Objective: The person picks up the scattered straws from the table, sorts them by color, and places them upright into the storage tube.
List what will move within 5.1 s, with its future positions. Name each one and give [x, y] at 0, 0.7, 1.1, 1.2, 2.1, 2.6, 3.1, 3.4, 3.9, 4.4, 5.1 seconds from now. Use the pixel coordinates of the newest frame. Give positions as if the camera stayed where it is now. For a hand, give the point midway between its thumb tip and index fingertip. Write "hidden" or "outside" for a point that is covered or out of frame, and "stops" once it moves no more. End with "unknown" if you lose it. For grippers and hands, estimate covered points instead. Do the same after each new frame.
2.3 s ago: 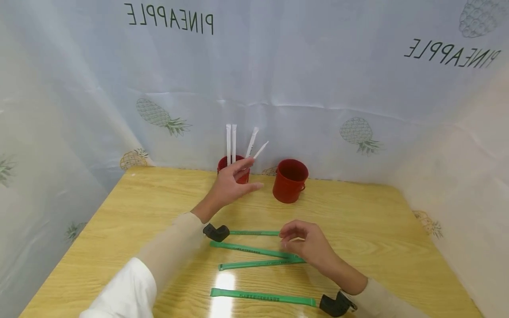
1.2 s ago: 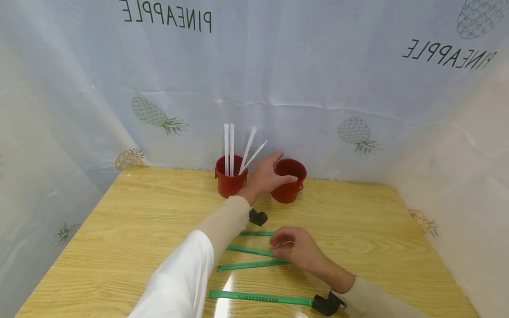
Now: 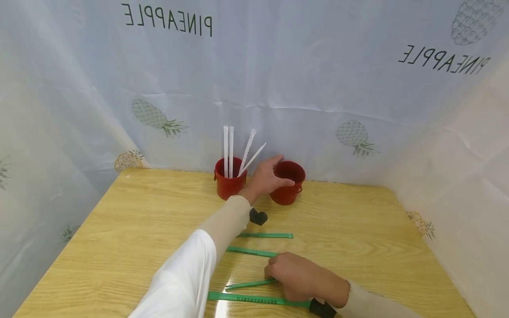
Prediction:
green wrapped straw: [264, 283] [303, 216] [318, 178] [318, 174] [315, 165] [315, 157] [314, 141] [307, 144] [286, 159] stops
right hand: [277, 287] [305, 227] [315, 189] [315, 184] [314, 172] [312, 163] [310, 149] [304, 148] [295, 162] [272, 227] [263, 255]

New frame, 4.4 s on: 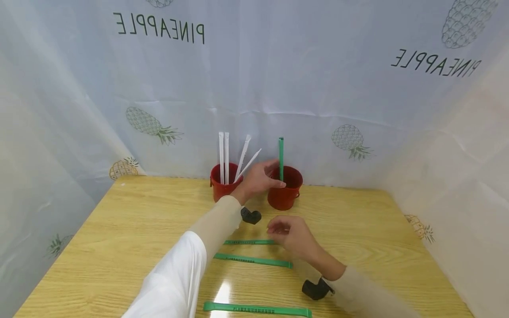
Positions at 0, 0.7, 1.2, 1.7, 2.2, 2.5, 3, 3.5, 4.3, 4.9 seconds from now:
green wrapped straw: [250, 260] [249, 260] [253, 276] [262, 260] [280, 235] [284, 222] [291, 204] [296, 189] [301, 174] [304, 161]
right hand: [269, 234] [260, 263] [272, 280] [279, 271] [285, 251] [286, 239] [290, 220] [293, 207] [298, 191] [301, 177]

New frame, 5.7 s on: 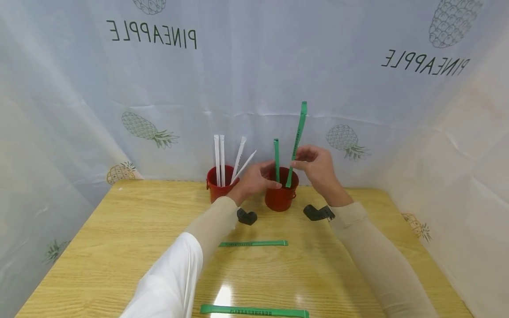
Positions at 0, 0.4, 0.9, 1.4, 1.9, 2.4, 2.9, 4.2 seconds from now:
green wrapped straw: [297, 145] [293, 146] [287, 154] [285, 158] [284, 166] stops
green wrapped straw: [254, 311] [254, 311] [254, 311] [254, 311] [254, 311] [254, 311] [254, 311] outside
right hand: [294, 159] [291, 159] [286, 166] [285, 168] [286, 168] [285, 188] [270, 260] outside

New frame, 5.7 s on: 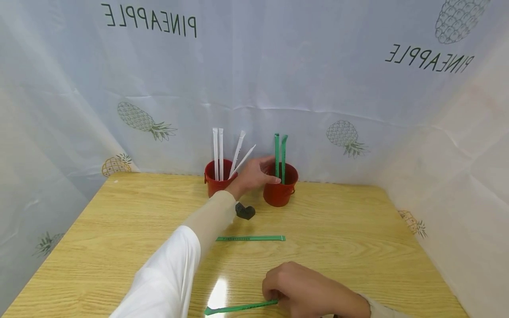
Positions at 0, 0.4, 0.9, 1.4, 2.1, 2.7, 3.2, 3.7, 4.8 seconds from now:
green wrapped straw: [259, 305] [266, 297] [275, 255] [283, 229] [301, 178] [306, 147] [301, 143] [296, 150] [281, 160]
right hand: [279, 308] [273, 305] [272, 275] [277, 249] [292, 195] [298, 162] [296, 155] [292, 162] [269, 213]

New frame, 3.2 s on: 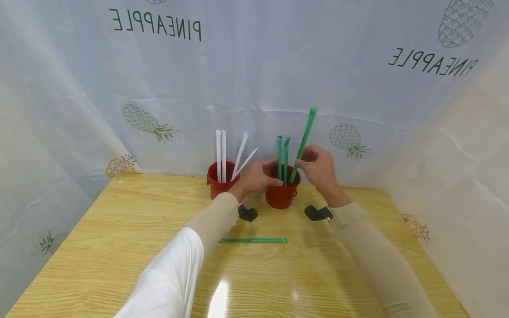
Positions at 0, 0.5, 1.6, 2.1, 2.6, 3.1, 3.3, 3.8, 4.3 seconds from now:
green wrapped straw: [303, 146] [299, 153] [283, 162] stops
green wrapped straw: [251, 240] [251, 240] [251, 240] [250, 240] [248, 251] [259, 250] [272, 234] [299, 186] [301, 167]
right hand: [298, 157] [295, 165] [271, 215] [258, 240] [271, 256] [281, 256] [285, 247] [296, 209] [297, 190]

